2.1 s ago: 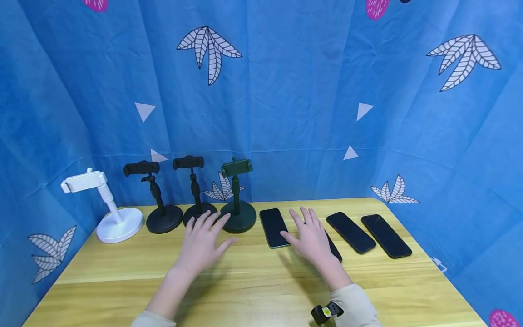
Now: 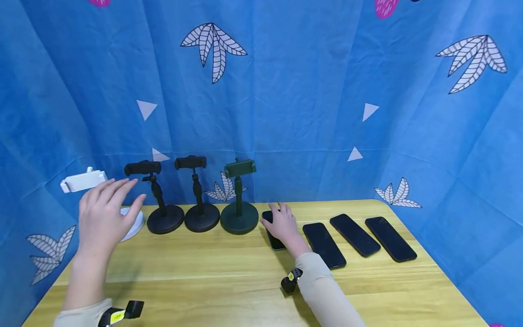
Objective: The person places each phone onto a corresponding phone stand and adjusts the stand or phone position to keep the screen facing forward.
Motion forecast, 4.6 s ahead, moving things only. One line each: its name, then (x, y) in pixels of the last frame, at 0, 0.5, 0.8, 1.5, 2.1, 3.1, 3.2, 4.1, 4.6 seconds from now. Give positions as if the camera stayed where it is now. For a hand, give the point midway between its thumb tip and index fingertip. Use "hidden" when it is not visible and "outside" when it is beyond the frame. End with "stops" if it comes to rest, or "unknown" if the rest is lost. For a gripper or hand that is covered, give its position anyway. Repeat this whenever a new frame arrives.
white phone stand: (127, 221) (127, 221) (127, 221) (127, 221) (96, 206) (101, 207) (100, 207) (101, 212) (101, 217)
left hand: (143, 189) (115, 185) (101, 188) (86, 190) (83, 183) (77, 184) (77, 184) (80, 186) (80, 189)

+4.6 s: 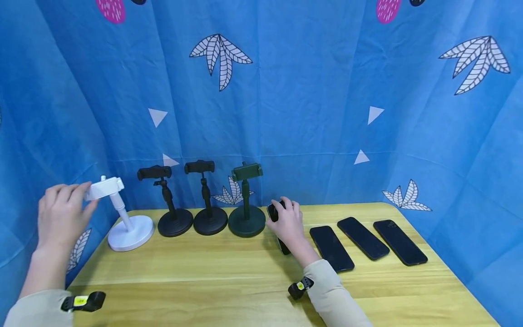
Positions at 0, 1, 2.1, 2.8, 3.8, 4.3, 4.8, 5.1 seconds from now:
black phone with silver edge: (280, 230) (268, 230) (238, 236) (211, 236) (184, 225) (172, 213) (158, 208) (150, 203)
right hand: (272, 209) (259, 209) (227, 217) (200, 220) (172, 210) (160, 200) (146, 196) (138, 194)

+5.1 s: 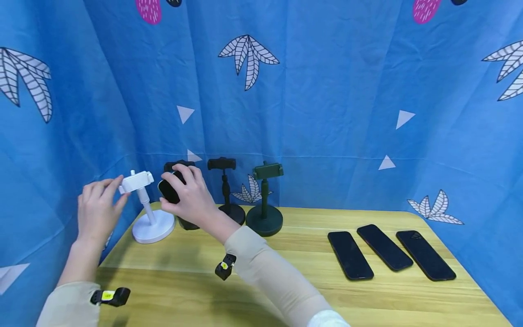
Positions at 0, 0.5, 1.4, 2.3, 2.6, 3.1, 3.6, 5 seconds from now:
white phone stand: (146, 203) (146, 204) (148, 224) (149, 217) (149, 218) (148, 219) (148, 218) (145, 216)
black phone with silver edge: (176, 196) (166, 193) (146, 193) (135, 183) stops
right hand: (165, 187) (155, 186) (134, 181) (124, 170) (124, 170) (121, 172) (122, 171) (123, 166)

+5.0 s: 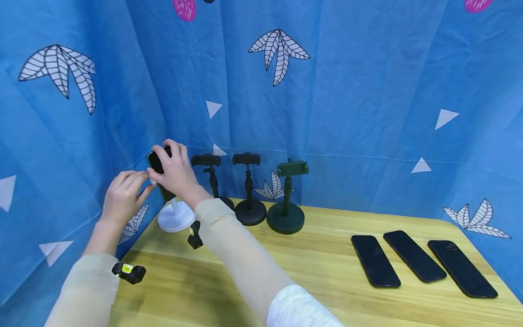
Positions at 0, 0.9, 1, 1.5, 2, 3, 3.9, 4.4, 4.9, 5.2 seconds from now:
left hand: (156, 179) (155, 179) (155, 179) (154, 179) (152, 178) (152, 179) (154, 184) (157, 189) (167, 196) (174, 195)
right hand: (155, 158) (155, 159) (155, 159) (154, 159) (155, 157) (154, 159) (166, 165) (184, 174) (206, 193) (216, 199)

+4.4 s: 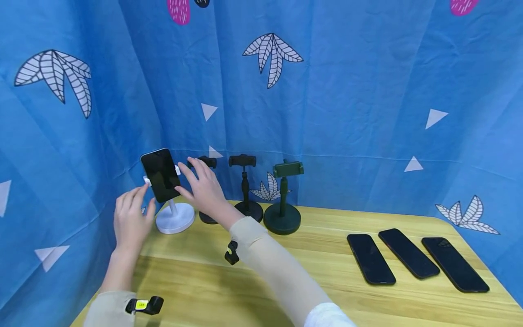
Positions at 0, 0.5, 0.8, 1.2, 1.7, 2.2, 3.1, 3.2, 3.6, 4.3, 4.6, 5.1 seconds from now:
left hand: (154, 191) (163, 198) (171, 197) (183, 192) (195, 182) (197, 169) (197, 162) (197, 161) (196, 161) (199, 164) stops
right hand: (181, 176) (202, 194) (213, 200) (229, 209) (254, 214) (276, 215) (315, 214) (320, 213) (344, 214) (362, 221) (358, 223) (351, 232)

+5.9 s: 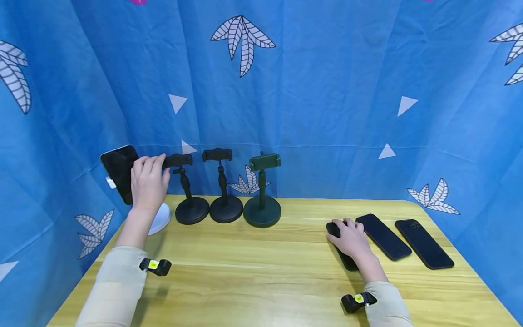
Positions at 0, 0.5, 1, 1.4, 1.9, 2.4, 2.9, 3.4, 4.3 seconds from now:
black phone: (342, 247) (344, 251) (345, 254) (347, 250) (347, 248) (344, 243) (340, 243) (337, 244) (325, 245)
right hand: (330, 227) (331, 228) (331, 231) (331, 228) (332, 223) (331, 219) (328, 217) (325, 217) (319, 216)

